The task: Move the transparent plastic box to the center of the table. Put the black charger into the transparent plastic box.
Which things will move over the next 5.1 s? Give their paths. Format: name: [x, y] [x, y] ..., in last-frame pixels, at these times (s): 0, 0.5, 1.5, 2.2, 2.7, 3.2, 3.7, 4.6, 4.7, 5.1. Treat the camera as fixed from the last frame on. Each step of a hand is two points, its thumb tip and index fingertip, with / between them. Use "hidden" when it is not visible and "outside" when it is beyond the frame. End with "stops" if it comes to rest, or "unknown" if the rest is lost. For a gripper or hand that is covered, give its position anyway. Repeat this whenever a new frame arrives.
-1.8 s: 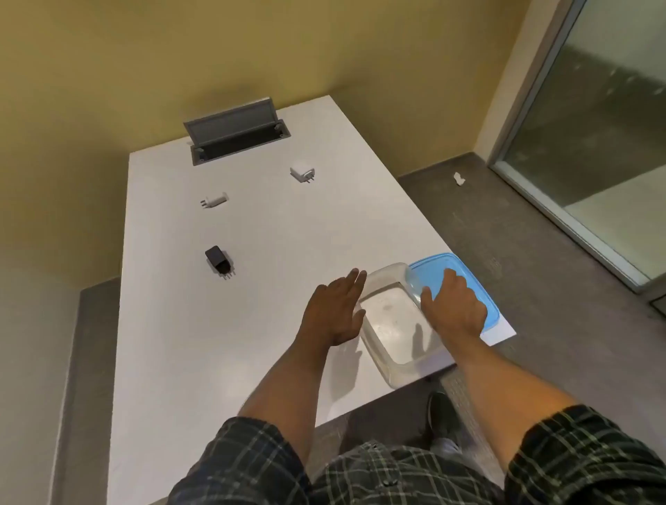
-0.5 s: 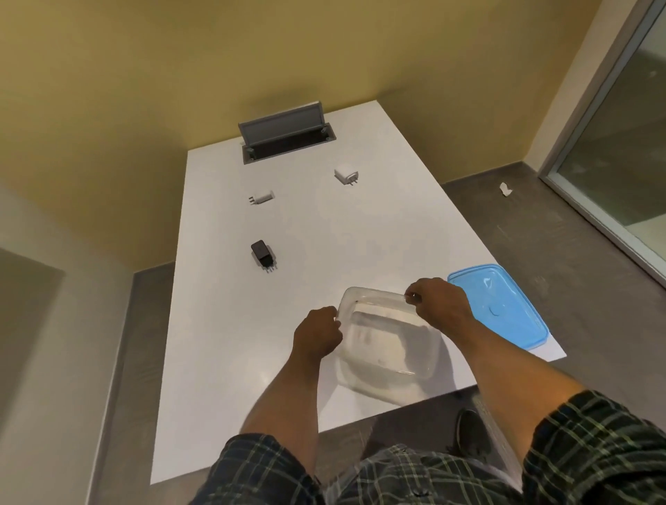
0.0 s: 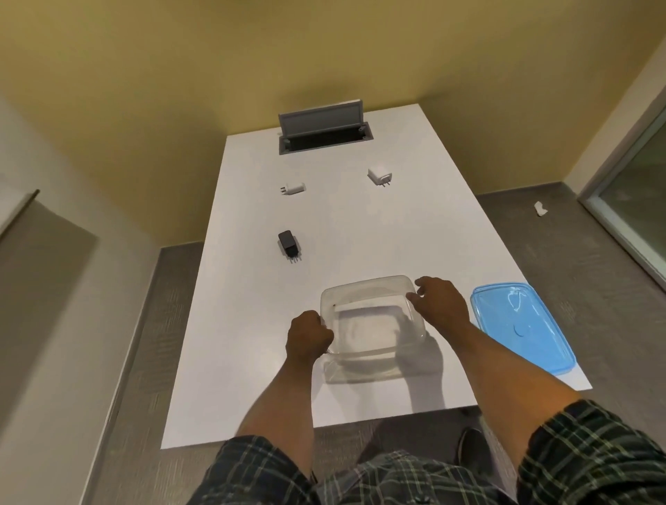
transparent plastic box: [373, 321] [373, 328] [376, 330] [369, 339] stops
black charger: [288, 244] [288, 244] [288, 244] [288, 244] [288, 244] [288, 244] [283, 238] [305, 241] [311, 243] [337, 265]
left hand: [321, 334]/[322, 335] [324, 339]/[326, 334] [337, 329]/[327, 333] [306, 292]/[286, 277] [293, 296]/[276, 280] [292, 300]/[273, 284] [294, 298]/[275, 283] [292, 296]/[274, 285] [291, 303]/[275, 289] [305, 331]/[291, 310]
right hand: [411, 294]/[416, 284] [414, 304]/[413, 307] [412, 306]/[416, 303] [375, 265]/[381, 258] [326, 267]/[329, 256] [305, 250]/[299, 244] [282, 250]/[279, 237] [309, 247]/[310, 230] [319, 246]/[315, 235] [326, 255]/[331, 267]

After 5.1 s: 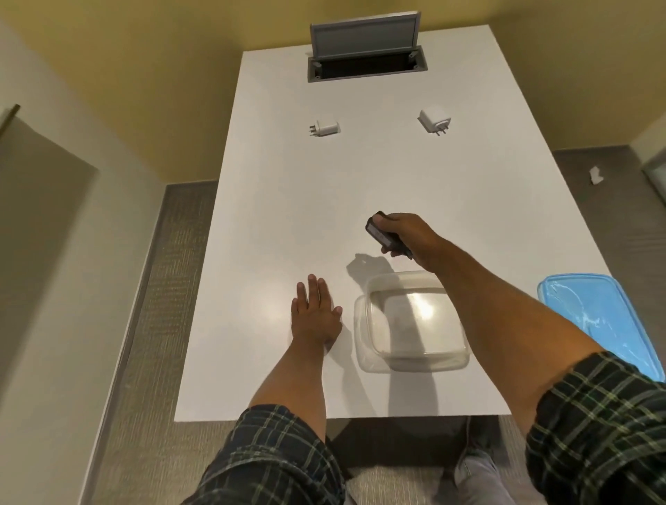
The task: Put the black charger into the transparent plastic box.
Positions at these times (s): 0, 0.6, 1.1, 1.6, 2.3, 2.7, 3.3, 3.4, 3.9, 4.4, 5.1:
black charger: [386, 236] [401, 318] [399, 340] [399, 328] [400, 327] [396, 326] [382, 324] stops
left hand: [337, 307]/[320, 281] [349, 322]/[326, 287] [349, 322]/[326, 287] [349, 322]/[327, 286] [349, 325]/[326, 285] [349, 326]/[326, 285] [350, 326]/[325, 284] [350, 326]/[325, 284] [350, 325]/[326, 284] [333, 291]/[325, 265] [327, 226]/[316, 210]
right hand: [375, 223]/[377, 238] [420, 335]/[400, 319] [416, 333]/[412, 341] [411, 331]/[400, 332] [421, 346]/[405, 303] [414, 326]/[397, 305] [399, 324]/[403, 301] [397, 323]/[402, 302] [397, 314]/[398, 297] [391, 271]/[379, 278] [354, 183]/[351, 152]

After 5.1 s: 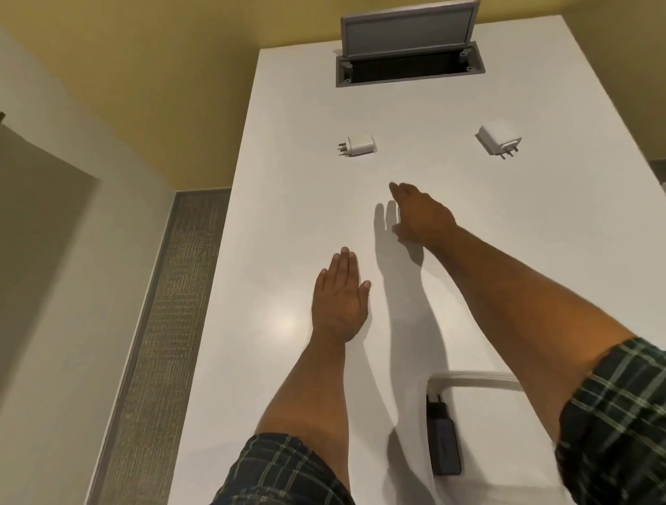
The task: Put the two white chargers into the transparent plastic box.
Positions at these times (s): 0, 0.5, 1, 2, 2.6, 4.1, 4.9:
small white charger: [360, 145] [360, 145] [354, 146] [403, 210] [457, 323] [466, 421] [468, 434]
left hand: [363, 282]/[348, 257] [356, 250]/[346, 226] [356, 248]/[347, 224] [357, 256]/[346, 235] [383, 357]/[363, 319] [399, 402]/[378, 355] [399, 394]/[382, 346]
right hand: [400, 224]/[396, 183] [363, 170]/[362, 136] [360, 159]/[361, 139] [400, 232]/[413, 191] [464, 362]/[462, 287] [470, 455]/[486, 412] [500, 432]/[507, 445]

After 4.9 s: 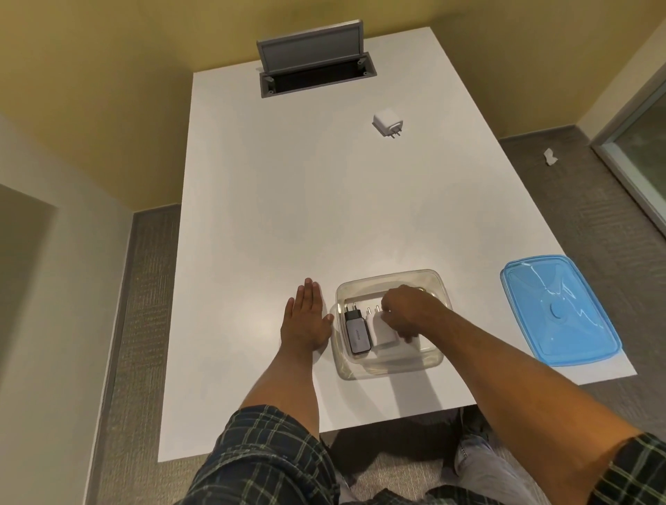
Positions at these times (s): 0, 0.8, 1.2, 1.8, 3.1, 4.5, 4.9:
large white charger: [388, 121] [388, 121] [388, 121] [381, 121] [385, 183] [411, 326] [410, 327]
left hand: [327, 312]/[313, 282] [332, 252]/[322, 231] [330, 229]/[318, 211] [327, 214]/[315, 196] [324, 253]/[313, 235] [334, 313]/[311, 284] [334, 313]/[311, 283]
right hand: [389, 313]/[396, 322] [394, 198]/[390, 180] [381, 161]/[383, 139] [378, 130]/[381, 128] [393, 187]/[397, 167] [425, 317]/[405, 317] [419, 318]/[401, 322]

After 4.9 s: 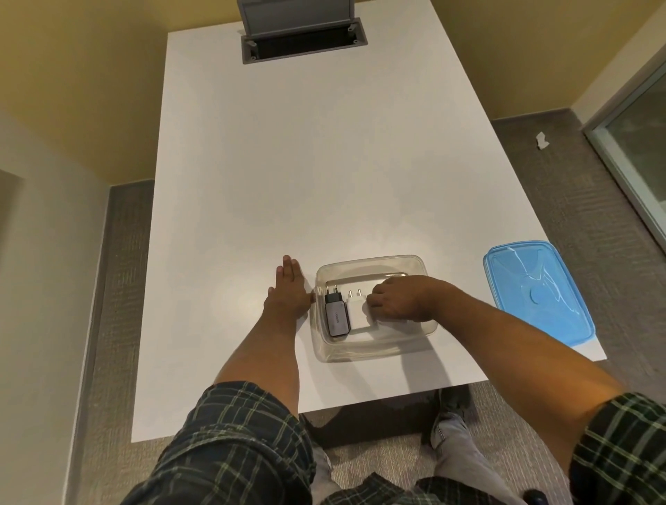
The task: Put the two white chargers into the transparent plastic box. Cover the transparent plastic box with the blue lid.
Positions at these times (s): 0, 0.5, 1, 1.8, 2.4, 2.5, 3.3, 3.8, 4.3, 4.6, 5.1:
blue plastic lid: [537, 293] [537, 293] [537, 293] [537, 293] [537, 293] [537, 293] [527, 294] [484, 235] [424, 196] [384, 235] [362, 285]
left hand: [314, 295]/[292, 264] [314, 297]/[291, 265] [315, 296]/[293, 264] [303, 294]/[304, 291] [369, 220]/[367, 228] [399, 236]/[399, 240] [486, 311]/[506, 287] [474, 248]/[488, 217] [395, 196]/[363, 194] [351, 201]/[332, 209] [321, 257]/[314, 266]
right hand: [399, 301]/[381, 306] [401, 330]/[383, 288] [393, 325]/[375, 297] [383, 306]/[377, 286] [483, 270]/[484, 261] [490, 285]/[503, 279] [514, 323]/[516, 319] [524, 261]/[532, 261] [511, 195]/[502, 202] [454, 220]/[445, 231] [404, 260]/[411, 278]

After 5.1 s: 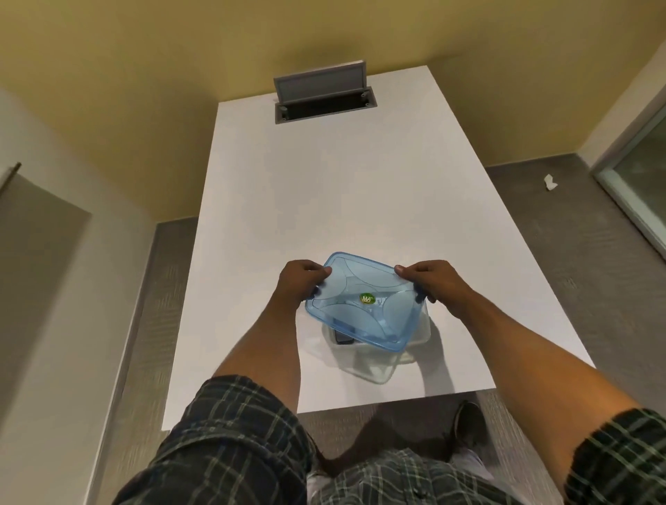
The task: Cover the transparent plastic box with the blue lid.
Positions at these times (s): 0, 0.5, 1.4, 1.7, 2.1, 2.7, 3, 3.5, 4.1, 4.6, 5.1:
blue plastic lid: [366, 300] [374, 244] [364, 305] [373, 307] [375, 309] stops
left hand: [329, 270]/[324, 279] [340, 262]/[335, 278] [329, 291]/[317, 289] [336, 293]/[327, 290] [338, 290]/[332, 280] [338, 283]/[334, 286] [336, 282]/[332, 284] [335, 284]/[326, 294] [340, 299]/[333, 277] [344, 355]/[330, 273] [342, 354]/[330, 274]
right hand: [396, 272]/[403, 288] [390, 275]/[398, 266] [401, 305]/[422, 303] [409, 308]/[432, 308] [416, 315]/[439, 322] [411, 303]/[430, 315] [412, 285]/[424, 299] [410, 287]/[411, 276] [411, 288]/[422, 286] [421, 340]/[412, 285] [418, 342]/[413, 287]

